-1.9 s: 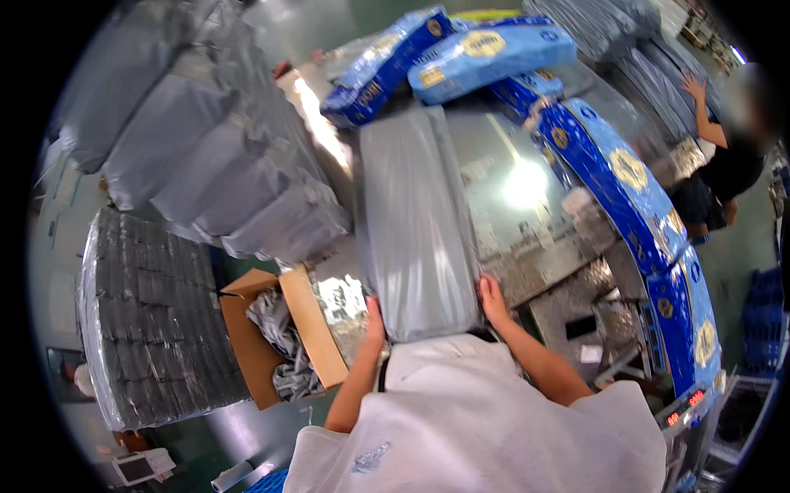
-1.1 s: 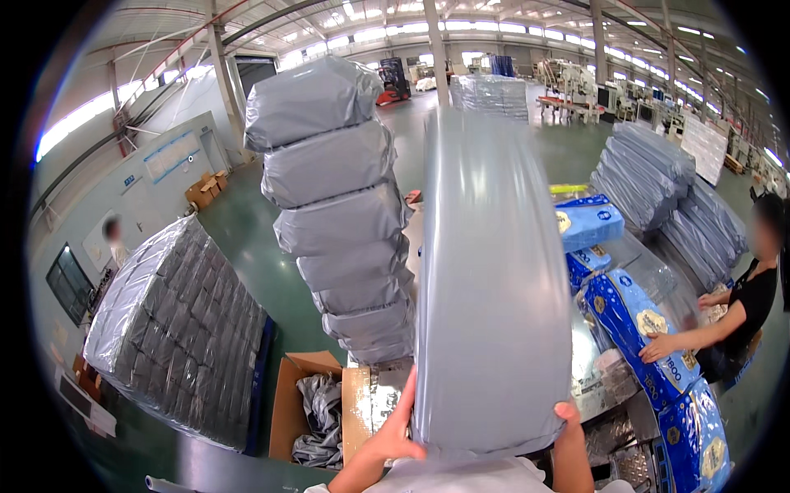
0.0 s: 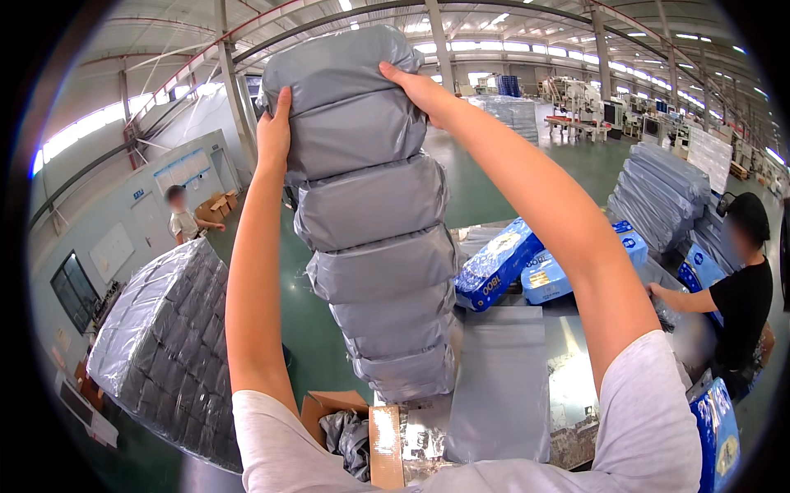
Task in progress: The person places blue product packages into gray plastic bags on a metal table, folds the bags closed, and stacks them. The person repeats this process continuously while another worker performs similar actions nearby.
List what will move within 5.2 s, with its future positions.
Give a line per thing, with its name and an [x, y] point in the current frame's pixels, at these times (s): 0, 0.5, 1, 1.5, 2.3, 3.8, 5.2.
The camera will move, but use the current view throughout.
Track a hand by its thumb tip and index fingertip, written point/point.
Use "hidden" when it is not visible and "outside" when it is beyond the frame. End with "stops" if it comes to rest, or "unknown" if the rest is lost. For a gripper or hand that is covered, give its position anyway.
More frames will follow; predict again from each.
filled gray plastic bag: [342, 71] [328, 68] [347, 59] [357, 77] [338, 77] [346, 146] hidden
stack of gray bagged packages: [377, 246] [377, 246] [385, 205] [385, 198] [374, 196] [406, 260] [406, 260]
blue tissue package: [500, 263] [500, 263] [500, 263] [500, 263] [500, 263] [484, 433] [492, 467]
gray plastic bag: [500, 385] [500, 385] [500, 385] [500, 385] [500, 385] [500, 385] [495, 359]
left hand: [286, 89]/[276, 108] [344, 352]/[327, 357] [360, 371]/[380, 359] [353, 341]/[371, 330] [359, 294]/[370, 302] [442, 359]/[449, 342] [461, 408]/[457, 410]
right hand: [379, 66]/[393, 77] [435, 279]/[446, 259] [397, 333]/[430, 302] [390, 293]/[417, 268] [425, 270]/[451, 253] outside [537, 405]/[539, 400]

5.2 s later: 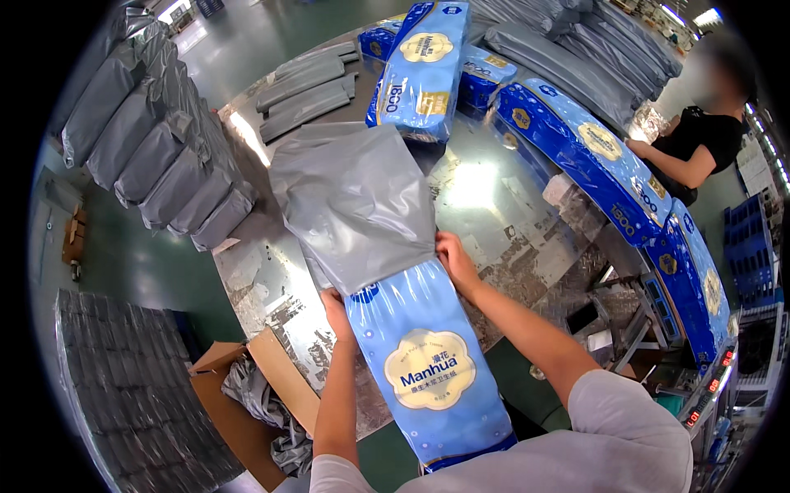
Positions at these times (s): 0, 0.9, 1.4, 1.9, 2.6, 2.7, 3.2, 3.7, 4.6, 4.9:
gray plastic bag: [355, 203] [398, 307] [377, 274] [377, 274] [379, 268] [385, 267] [368, 252] [376, 249] [369, 230] [335, 190]
left hand: [342, 291]/[339, 295] [404, 439]/[401, 440] [370, 402]/[360, 407] [480, 374]/[477, 368] [271, 452]/[268, 451] [272, 429]/[268, 423] [351, 395]/[358, 381] [392, 407]/[379, 391] [348, 316]/[345, 304] [300, 283]/[291, 264]
right hand: [439, 249]/[438, 241] [503, 407]/[505, 408] [482, 374]/[487, 379] [482, 369]/[477, 375] [502, 365]/[494, 359] [514, 350]/[504, 333] [482, 342]/[471, 336] [484, 301]/[498, 309] [429, 278]/[424, 270] [382, 229]/[385, 211]

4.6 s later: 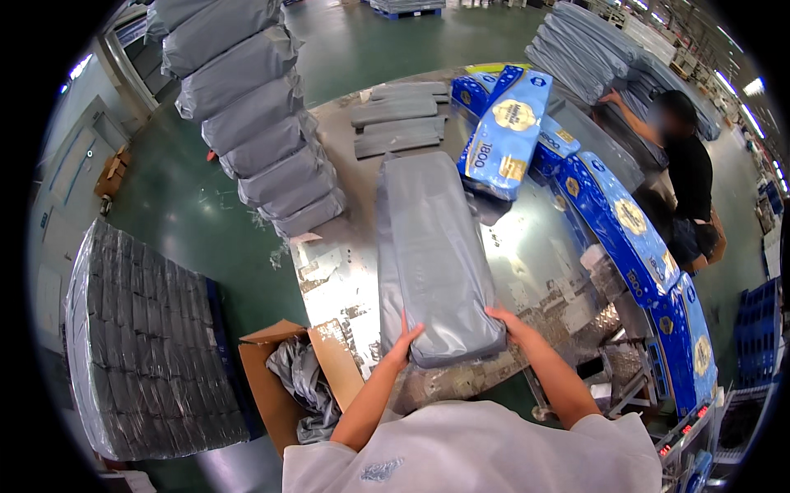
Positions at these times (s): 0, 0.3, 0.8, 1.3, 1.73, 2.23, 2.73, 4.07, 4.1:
blue tissue package: [507, 129] [507, 129] [507, 129] [502, 127] [505, 175] [461, 326] [462, 368] [465, 361] [465, 361]
gray plastic bag: [438, 259] [420, 219] [353, 147] stops
gray plastic bag: hidden [424, 233] [424, 233] [424, 233] [424, 233] [424, 233] [451, 241] [443, 241] [443, 239]
left hand: [416, 324]/[409, 314] [393, 289]/[378, 272] [398, 271]/[390, 252] [446, 283]/[443, 258] [436, 259]/[431, 241] [405, 227]/[402, 214] [395, 285]/[403, 274] [401, 278]/[395, 270] [402, 276]/[395, 268]
right hand: [488, 306]/[481, 300] [469, 264]/[467, 249] [445, 187]/[457, 175] [499, 195]/[507, 197] [537, 265]/[545, 269] [514, 374]/[508, 365] [489, 282]/[487, 275] [490, 259]/[491, 252] [488, 259]/[489, 252]

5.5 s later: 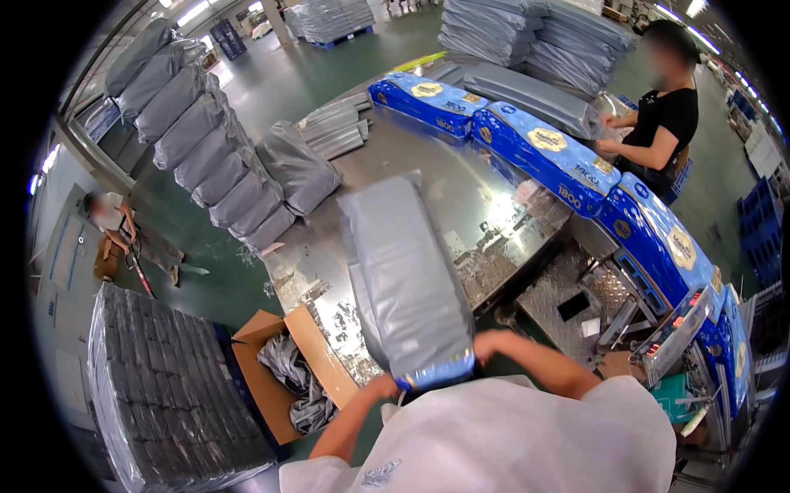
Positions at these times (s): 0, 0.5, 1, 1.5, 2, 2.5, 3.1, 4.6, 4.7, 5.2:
blue tissue package: [657, 240] [657, 240] [657, 240] [657, 240] [657, 240] [657, 240] [657, 240] [515, 184] [517, 187] [500, 195]
gray plastic bag: [405, 277] [399, 242] [396, 244] [397, 242] [390, 225] [385, 211] [291, 143] [290, 156] stops
left hand: [398, 389]/[393, 382] [404, 350]/[400, 354] [432, 344]/[429, 340] [310, 360]/[309, 352] [366, 320]/[368, 320] [364, 271]/[369, 271] [275, 188]/[281, 191] [460, 215]/[466, 215] [460, 206]/[472, 213] [468, 245]/[455, 222]
right hand: [477, 361]/[481, 362] [471, 334]/[478, 332] [470, 330]/[470, 335] [487, 300]/[474, 284] [463, 285]/[468, 292] [428, 247]/[426, 252] [324, 139]/[329, 142] [550, 217]/[551, 237] [548, 214]/[542, 226] [529, 223]/[517, 226]

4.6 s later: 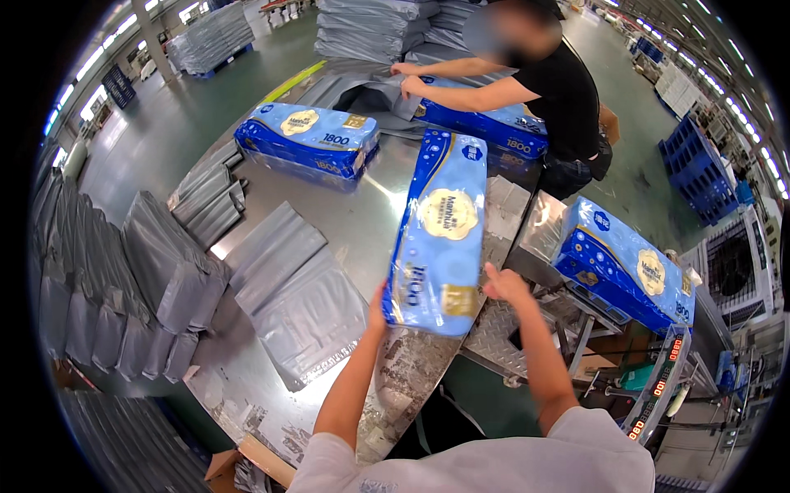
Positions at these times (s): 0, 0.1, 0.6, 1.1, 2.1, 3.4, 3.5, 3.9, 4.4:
blue tissue package: [441, 230] [443, 232] [428, 267] [371, 403] [422, 459] [422, 459] [422, 459] hidden hidden
gray plastic bag: [300, 302] [300, 302] [300, 302] [300, 302] [297, 300] [349, 371] [355, 384] [329, 344] [326, 348]
left hand: [381, 292]/[387, 285] [377, 279]/[394, 279] [406, 373]/[380, 333] [293, 409]/[282, 395] [308, 365]/[301, 351] [368, 467]/[366, 465] [376, 477]/[373, 474] [346, 444]/[343, 443] [410, 430]/[406, 425]
right hand: [492, 268]/[495, 287] [488, 263]/[481, 273] [473, 302]/[456, 303] [446, 453]/[432, 428] [366, 318]/[363, 313] [452, 430]/[456, 428] [458, 443]/[462, 440] [430, 409]/[439, 404] [429, 412]/[432, 414]

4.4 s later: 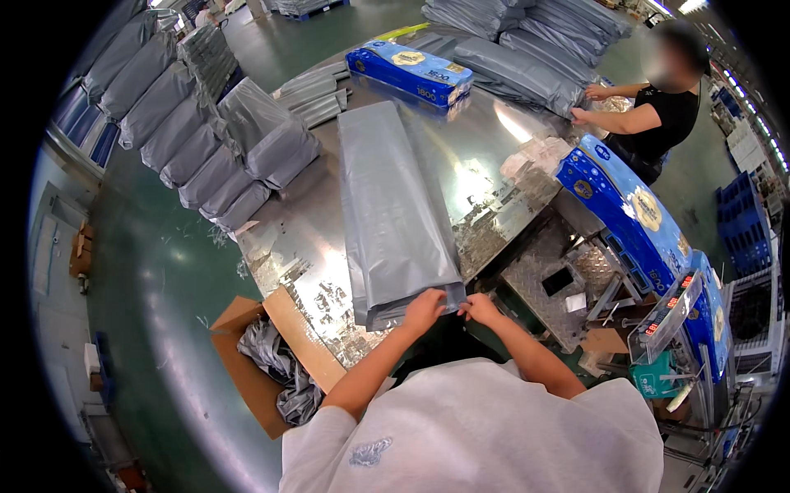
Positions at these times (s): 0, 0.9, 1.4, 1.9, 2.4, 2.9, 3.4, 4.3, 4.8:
blue tissue package: [409, 70] [409, 70] [409, 70] [409, 70] [409, 70] [409, 70] [409, 70] [435, 125] [459, 204]
gray plastic bag: [395, 212] [395, 208] [397, 196] [397, 176] [331, 123] [258, 102] stops
gray plastic bag: hidden hidden [414, 285] [414, 285] [414, 285] [414, 285] [414, 285] [364, 155] [360, 157]
left hand: [444, 306]/[442, 300] [304, 347]/[300, 342] [362, 297]/[364, 289] [363, 236]/[371, 241] [302, 185]/[296, 177] [289, 187]/[278, 180] [409, 237]/[406, 214] [380, 201]/[373, 186] [428, 236]/[419, 219]
right hand: [462, 306]/[464, 311] [483, 285]/[471, 266] [459, 269]/[462, 269] [442, 221]/[438, 221] [377, 156]/[370, 160] [314, 148]/[316, 139] [448, 131]/[456, 133] [460, 218]/[463, 223] [499, 217]/[491, 216]

